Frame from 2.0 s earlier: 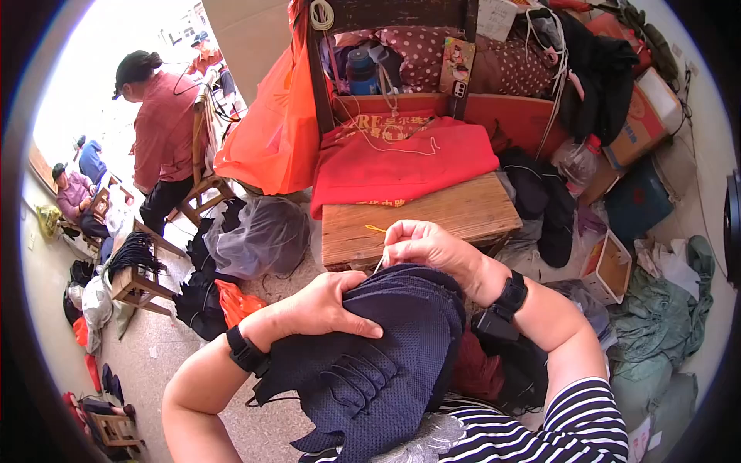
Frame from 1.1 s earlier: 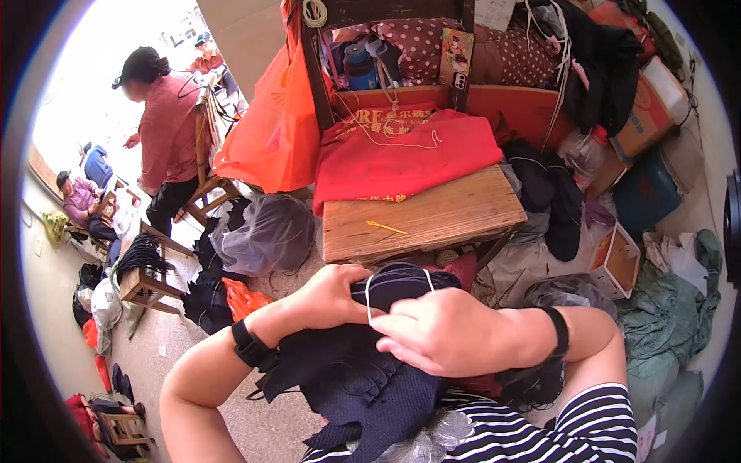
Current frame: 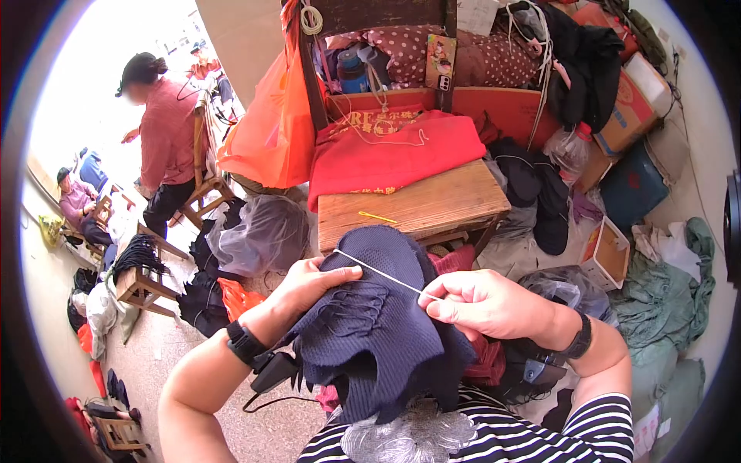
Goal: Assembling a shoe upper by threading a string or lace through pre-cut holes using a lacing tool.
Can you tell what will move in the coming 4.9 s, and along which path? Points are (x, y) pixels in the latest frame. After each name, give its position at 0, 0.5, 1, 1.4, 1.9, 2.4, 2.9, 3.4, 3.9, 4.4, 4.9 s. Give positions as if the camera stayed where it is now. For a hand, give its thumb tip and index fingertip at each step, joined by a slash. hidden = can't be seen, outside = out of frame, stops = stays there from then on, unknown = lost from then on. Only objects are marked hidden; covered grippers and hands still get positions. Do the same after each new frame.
stack of navy shoe uppers: (376, 322) (385, 282) (380, 288) (379, 290) (383, 292) (388, 291) (382, 295) (347, 306) (346, 308) (339, 310) (421, 351)
white tying string: (382, 274) (377, 258) (374, 263) (368, 279) (372, 288) (384, 298) (381, 309) (350, 340) (335, 335) (321, 322) (417, 359)
left hand: (359, 267)/(354, 270) (371, 246)/(364, 254) (329, 251)/(329, 226) (365, 323)/(321, 266) (357, 316)/(322, 268) (359, 321)/(327, 276) (341, 328)/(324, 286) (305, 352)/(302, 315) (307, 337)/(309, 314) (298, 326)/(304, 308) (318, 420)/(352, 339)
right hand: (429, 308)/(423, 313) (412, 328)/(410, 288) (421, 333)/(426, 297) (420, 335)/(423, 299) (425, 336)/(432, 297) (427, 328)/(444, 296) (442, 270)/(438, 273) (384, 343)/(387, 287) (367, 329)/(365, 297) (359, 328)/(352, 306) (478, 368)/(458, 323)

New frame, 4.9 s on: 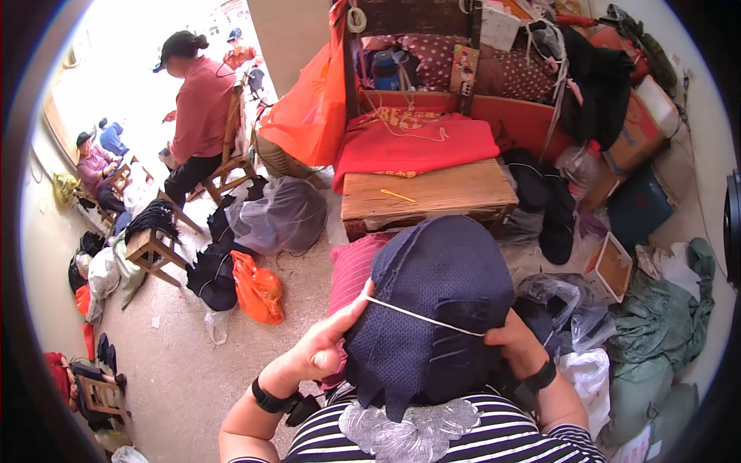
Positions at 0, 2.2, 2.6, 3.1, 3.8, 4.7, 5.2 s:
stack of navy shoe uppers: (431, 310) (388, 287) (407, 287) (416, 275) (412, 281) (417, 285) (423, 283)
white tying string: (426, 318) (392, 287) (407, 296) (416, 276) (405, 279) (418, 288) (421, 292)
left hand: (327, 359)/(368, 290) (346, 280)/(354, 267) (367, 302)/(367, 283) (375, 288)/(359, 259) (386, 305)/(364, 284) (365, 265)/(368, 254) (374, 268)/(370, 251)
right hand: (482, 338)/(465, 298) (421, 298)/(404, 280) (451, 300)/(433, 281) (461, 261)/(474, 226) (424, 294)/(414, 250) (457, 281)/(459, 236) (470, 288)/(481, 254)

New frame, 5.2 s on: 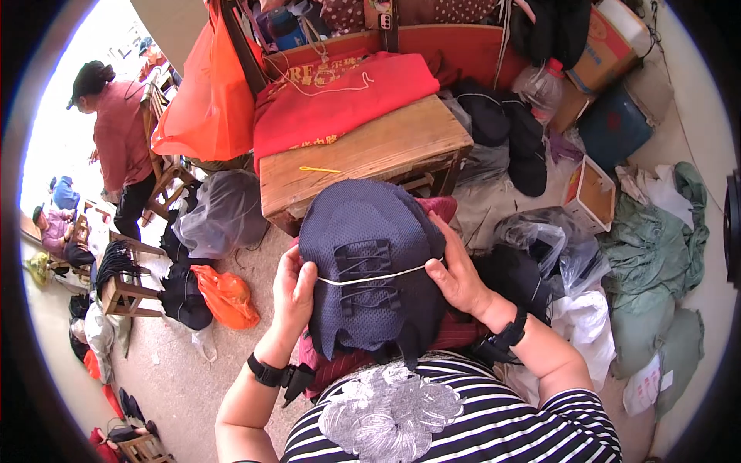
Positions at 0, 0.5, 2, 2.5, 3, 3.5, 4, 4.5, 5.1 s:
stack of navy shoe uppers: (370, 269) (369, 272) (394, 274) (457, 237) (520, 217) (507, 217) (583, 145) (526, 63) (471, 95)
white tying string: (370, 279) (367, 278) (385, 301) (460, 270) (537, 244) (525, 237) (583, 132) (521, 52) (467, 85)
left hand: (312, 263)/(306, 241) (303, 259)/(308, 247) (303, 286)/(311, 270) (355, 237)/(362, 216) (438, 232)/(439, 219) (431, 221)/(430, 221) (422, 259)/(439, 230) (412, 250)/(432, 236) (398, 238)/(411, 231)
right hand: (426, 267)/(436, 217) (424, 262)/(434, 219) (434, 285)/(428, 256) (497, 219)/(447, 209) (523, 196)/(480, 192) (511, 236)/(482, 200) (609, 165)/(603, 149) (551, 90)/(545, 88) (479, 122)/(474, 131)

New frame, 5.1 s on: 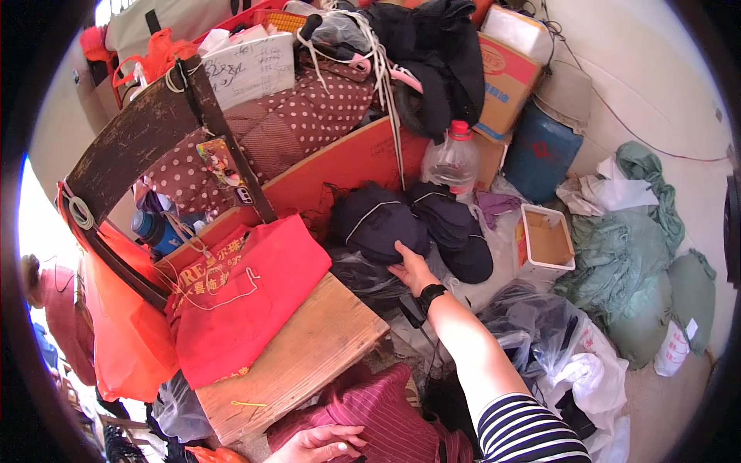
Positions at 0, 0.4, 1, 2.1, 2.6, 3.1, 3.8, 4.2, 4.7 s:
bundle of dark shoelaces: (515, 430) (515, 430) (515, 430) (515, 430) (500, 424) (555, 450) hidden outside outside
left hand: (347, 448)/(359, 429) (356, 447)/(368, 426) (342, 447)/(347, 437) (315, 446)/(313, 444) (315, 450)/(311, 447) (317, 450)/(313, 447) outside/(443, 428) outside outside
right hand: (398, 241)/(397, 248) (430, 291)/(422, 294) (490, 388)/(482, 389) (516, 421)/(532, 401) (509, 410)/(513, 392) (536, 406)/(534, 380) outside outside outside

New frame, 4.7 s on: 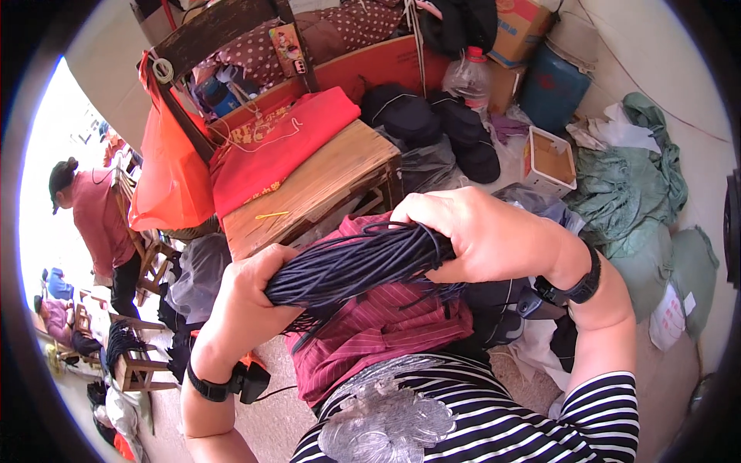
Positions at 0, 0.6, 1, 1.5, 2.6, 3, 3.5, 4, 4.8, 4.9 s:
bundle of dark shoelaces: (361, 263) (386, 347) (390, 361) (389, 360) (390, 367) (383, 378) (381, 347) (373, 325) (375, 282) (375, 281)
left hand: (301, 299)/(299, 262) (339, 373)/(342, 348) (342, 384)/(345, 361) (347, 384)/(346, 363) (344, 381)/(348, 361) (348, 394)/(367, 364) (327, 364)/(332, 341) (308, 341)/(310, 319) (317, 319)/(308, 299) (317, 318)/(308, 300)
right hand: (423, 278)/(404, 230) (436, 344)/(424, 320) (385, 262)/(379, 250) (383, 208)/(386, 204) (384, 324)/(352, 332) (369, 355)/(350, 358) (432, 252)/(421, 255) (411, 273)/(399, 253) (409, 249)/(401, 236) (411, 249)/(407, 243)

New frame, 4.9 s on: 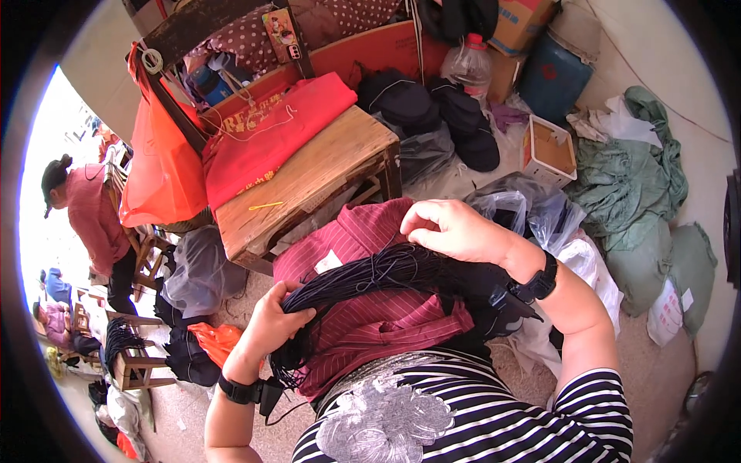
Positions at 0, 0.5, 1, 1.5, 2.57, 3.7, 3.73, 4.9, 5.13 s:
bundle of dark shoelaces: (373, 272) (367, 275) (373, 273) (356, 281) (371, 276) (374, 274) (373, 274) (330, 289) (327, 292)
right hand: (411, 241)/(408, 234) (414, 258)/(422, 249) (441, 273)/(439, 269) (372, 273)/(379, 264) (477, 166)/(472, 154) (452, 200)/(443, 203) (456, 194)/(447, 197) (346, 292)/(336, 282) (343, 288)/(335, 279)

